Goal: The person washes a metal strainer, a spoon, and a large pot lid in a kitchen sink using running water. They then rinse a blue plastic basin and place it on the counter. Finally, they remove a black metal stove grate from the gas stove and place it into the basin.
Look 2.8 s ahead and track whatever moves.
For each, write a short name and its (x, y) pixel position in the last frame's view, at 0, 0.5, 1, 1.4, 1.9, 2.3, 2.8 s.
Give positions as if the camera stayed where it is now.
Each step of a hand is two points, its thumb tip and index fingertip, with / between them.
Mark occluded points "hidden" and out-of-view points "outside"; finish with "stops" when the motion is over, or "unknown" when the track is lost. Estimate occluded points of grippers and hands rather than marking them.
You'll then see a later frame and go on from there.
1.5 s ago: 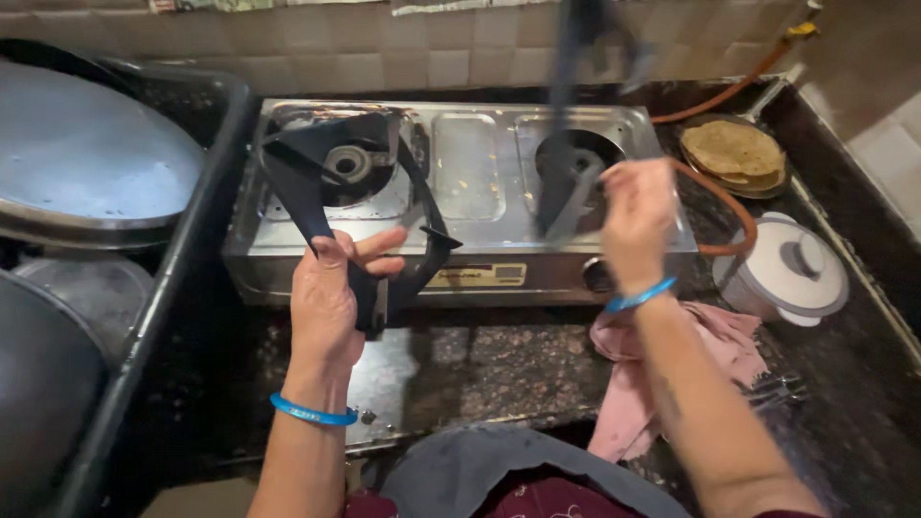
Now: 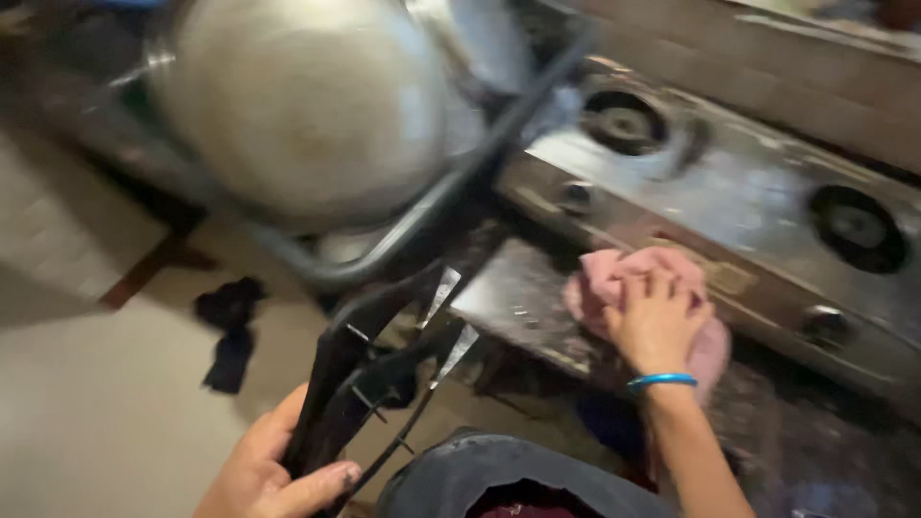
black metal stove grate: (367, 377) outside outside outside (71, 113) (119, 58) (155, 49)
black metal stove grate: (391, 417) outside outside outside (60, 131) (114, 68) (146, 61)
left hand: (346, 469)/(346, 376) outside outside outside outside outside outside
right hand: (611, 311)/(627, 279) (422, 483)/(428, 442) outside/(6, 363) outside (95, 141)/(114, 132) (153, 86)/(168, 77) (177, 87)/(193, 77)

